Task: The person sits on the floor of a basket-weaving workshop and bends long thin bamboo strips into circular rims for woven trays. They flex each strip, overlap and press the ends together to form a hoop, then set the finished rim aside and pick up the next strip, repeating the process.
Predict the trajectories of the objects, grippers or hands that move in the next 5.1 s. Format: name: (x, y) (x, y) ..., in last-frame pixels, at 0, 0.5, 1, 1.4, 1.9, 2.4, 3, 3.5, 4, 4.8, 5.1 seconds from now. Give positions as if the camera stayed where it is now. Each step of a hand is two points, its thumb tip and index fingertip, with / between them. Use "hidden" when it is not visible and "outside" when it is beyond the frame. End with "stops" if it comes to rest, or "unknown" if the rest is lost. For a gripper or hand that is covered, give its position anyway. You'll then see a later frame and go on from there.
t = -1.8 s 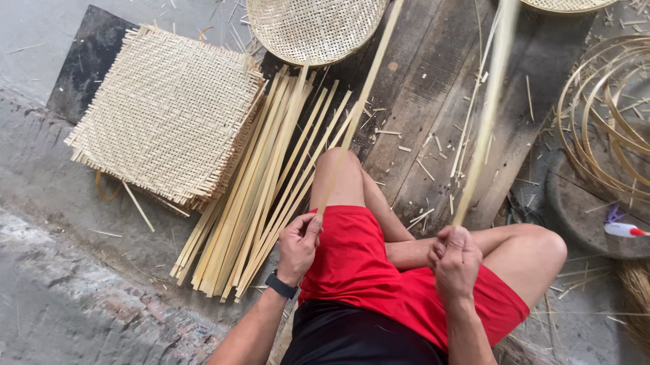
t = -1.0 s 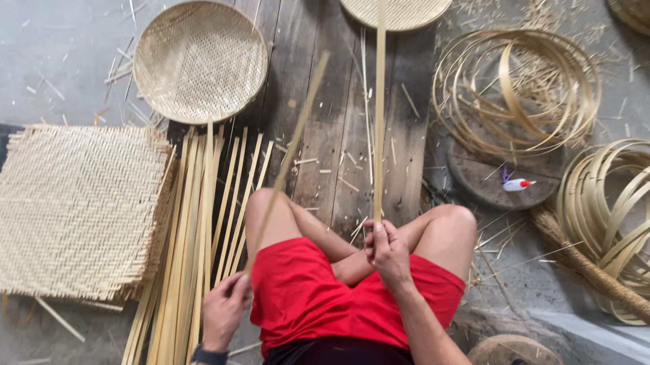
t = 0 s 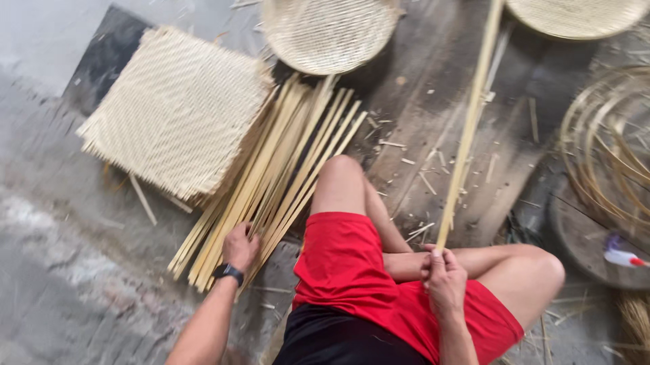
long flat bamboo strip: (470, 124) (469, 120) (468, 120) (465, 120) (469, 123) (575, 145) (521, 175) (572, 213) (556, 212) (515, 153) (524, 128)
long flat bamboo strip: hidden (278, 158) (278, 158) (277, 157) (277, 161) (408, 224) (495, 185) (552, 211) (537, 211) (500, 156) (509, 131)
thin bamboo binding strip: (498, 61) (498, 61) (498, 61) (498, 61) (498, 61) (498, 61) (498, 61) (498, 61) (498, 61) (498, 61) (492, 98)
left hand: (263, 225)/(254, 217) (254, 221)/(247, 214) (254, 225)/(245, 216) (253, 221)/(241, 213) (240, 222)/(239, 222) (292, 254)/(294, 254) (435, 233)/(441, 224) (446, 245)/(446, 254) (440, 242)/(436, 254) (408, 209)/(407, 220) (386, 197)/(384, 208)
right hand: (435, 245)/(424, 242) (437, 245)/(428, 243) (439, 247)/(431, 246) (438, 247)/(430, 245) (441, 247)/(429, 247) (488, 236)/(467, 228) (473, 240)/(452, 238) (481, 238)/(478, 228) (473, 232)/(464, 231) (479, 181)/(473, 188) (452, 169)/(454, 172)

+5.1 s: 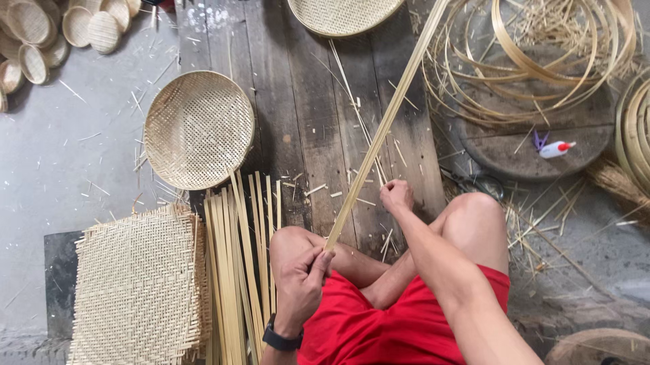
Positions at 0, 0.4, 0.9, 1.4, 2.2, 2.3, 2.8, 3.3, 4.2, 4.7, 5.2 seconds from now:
long flat bamboo strip: (386, 124) (356, 116) (335, 159) (436, 174) (454, 184) (454, 181) (461, 184) (525, 146) (467, 161) (486, 188) (503, 194)
long flat bamboo strip: (384, 128) (354, 121) (333, 164) (433, 178) (451, 188) (451, 185) (458, 188) (519, 153) (462, 165) (481, 192) (496, 198)
thin bamboo binding strip: (356, 109) (362, 137) (398, 220) (383, 285) (388, 281) (388, 282) (387, 280) (401, 300) (370, 261) (361, 257) (352, 253)
left hand: (326, 253)/(334, 261) (310, 243)/(320, 247) (310, 225)/(322, 232) (359, 261)/(369, 268) (374, 270)/(384, 273) (375, 270)/(385, 275) (378, 276)/(386, 282) (383, 280)/(385, 294) (366, 271)/(373, 268) (377, 280)/(379, 277) (375, 270)/(373, 272)
right hand: (375, 178)/(379, 177) (411, 178)/(413, 175) (514, 259)/(525, 260) (386, 260)/(386, 256) (392, 264)/(393, 266) (392, 264)/(394, 267) (396, 272)/(393, 274) (394, 270)/(389, 277) (372, 286)/(371, 287) (358, 257)/(362, 256) (359, 272)/(364, 267)

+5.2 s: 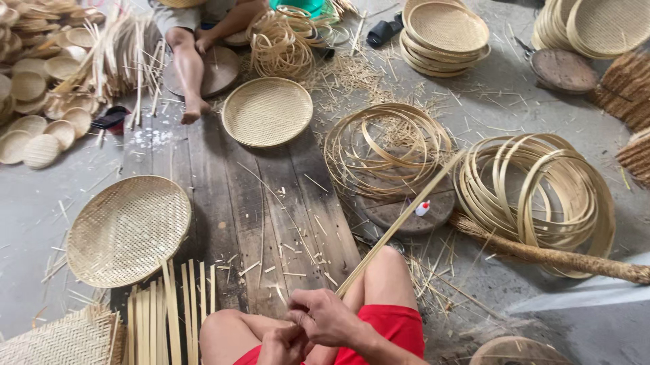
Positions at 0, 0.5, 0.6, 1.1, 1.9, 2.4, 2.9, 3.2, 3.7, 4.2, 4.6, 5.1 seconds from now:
long flat bamboo strip: (391, 231) (391, 248) (421, 242) (367, 220) (360, 218) (321, 240) (407, 211) (354, 227) (366, 195) (364, 200) (364, 199) (383, 225)
long flat bamboo strip: (388, 235) (388, 252) (418, 245) (364, 225) (357, 222) (319, 245) (404, 216) (352, 232) (364, 199) (362, 204) (362, 203) (381, 228)
thin bamboo binding strip: (281, 296) (348, 276) (323, 279) (207, 322) (241, 275) (206, 282) (248, 262) (209, 328) (217, 269) (209, 284) (199, 297) (191, 337)
left hand: (311, 326)/(310, 330) (323, 338)/(328, 340) (330, 343)/(333, 344) (293, 324)/(296, 317) (304, 331)/(311, 329) (273, 331)/(282, 335) (306, 335)/(313, 333) (284, 322)/(289, 318) (280, 319)/(284, 316) (293, 320)/(297, 317) (298, 321)/(302, 319) (301, 325)/(306, 327)
right hand: (290, 315)/(294, 311) (307, 296)/(306, 301) (290, 305)/(290, 311) (291, 328)/(292, 321) (271, 325)/(285, 325) (282, 342)/(287, 341) (273, 303)/(271, 312) (291, 328)/(290, 315) (292, 338)/(294, 331) (294, 339)/(298, 334) (295, 341)/(301, 335) (283, 344)/(287, 339)

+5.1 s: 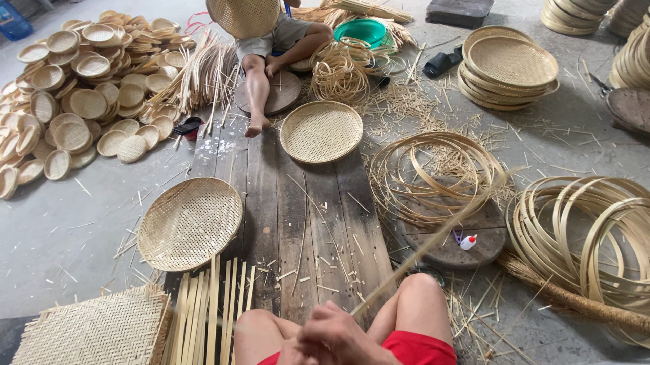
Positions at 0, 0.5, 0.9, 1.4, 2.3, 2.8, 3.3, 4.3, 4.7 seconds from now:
long flat bamboo strip: (421, 250) (483, 244) (389, 243) (371, 192) (286, 288) (353, 288) (364, 229) (351, 258) (372, 267)
long flat bamboo strip: (418, 253) (479, 248) (386, 247) (368, 196) (283, 289) (350, 290) (361, 233) (349, 261) (368, 270)
thin bamboo binding strip: (229, 324) (237, 331) (245, 336) hidden hidden (287, 293) (359, 306) (263, 308) (342, 338)
left hand: (327, 337)/(332, 340) (341, 361)/(350, 359) (308, 330)/(313, 323) (295, 314)/(294, 307) (260, 294)/(268, 291) (294, 319)/(291, 307) (294, 315)/(295, 316) (308, 308)/(302, 315) (315, 304)/(313, 300)
right hand: (308, 350)/(313, 347) (307, 320)/(308, 324) (312, 330)/(311, 326) (322, 313)/(313, 319) (282, 307)/(282, 290) (297, 306)/(302, 306) (307, 316)/(307, 317) (315, 310)/(313, 308) (320, 304)/(326, 322)

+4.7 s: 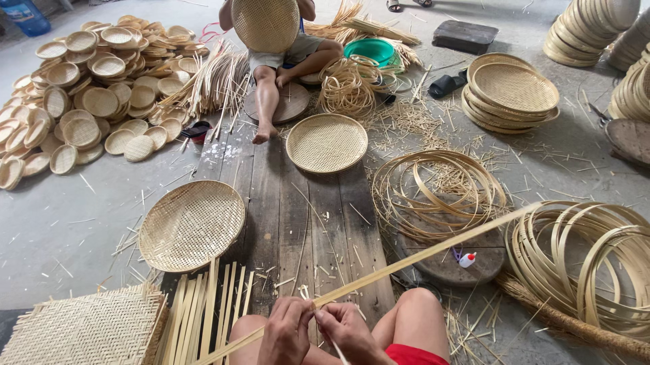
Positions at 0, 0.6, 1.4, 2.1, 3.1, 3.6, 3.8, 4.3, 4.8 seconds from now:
long flat bamboo strip: (371, 278) (383, 260) (420, 255) (403, 290) (296, 329) (310, 358) (307, 355) (318, 355) (321, 350)
long flat bamboo strip: (367, 280) (379, 262) (416, 258) (399, 292) (296, 329) (310, 358) (307, 355) (318, 355) (321, 350)
thin bamboo binding strip: (337, 347) (324, 329) (420, 299) (509, 272) hidden hidden hidden (424, 240) (401, 272)
left hand: (312, 311)/(311, 307) (309, 308)/(308, 298) (342, 324)/(339, 326) (327, 322)/(325, 324) (32, 341)/(45, 327) (116, 251)/(131, 238) (81, 268)/(92, 252) (279, 271)/(284, 280) (325, 294)/(325, 302)
right hand: (317, 312)/(323, 330) (336, 347)/(343, 355) (342, 285)/(339, 277) (510, 254)/(496, 241) unknown

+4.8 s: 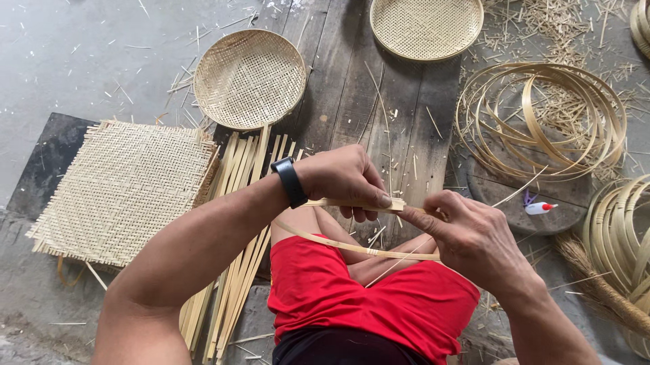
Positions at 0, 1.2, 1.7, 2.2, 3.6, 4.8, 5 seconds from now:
long flat bamboo strip: (368, 250) (404, 210) (478, 195) (455, 215) (468, 213) (408, 145) (412, 161)
long flat bamboo strip: (368, 250) (404, 210) (478, 195) (455, 215) (468, 216) (408, 145) (412, 161)
thin bamboo binding strip: (487, 208) (481, 223) (521, 220) (558, 218) (563, 181) (409, 185) (400, 165)
left hand: (388, 202)/(383, 209) (232, 155)/(232, 158) (227, 201)/(230, 202) (247, 39)/(278, 43) (363, 243)/(381, 250) (360, 208)/(371, 207) (368, 219)/(378, 215)
right hand: (434, 227)/(402, 207) (490, 192)/(482, 186) (560, 202)/(559, 184) (527, 197)/(523, 173) (557, 196)/(524, 188) (404, 196)/(398, 182) (381, 198)/(389, 183)

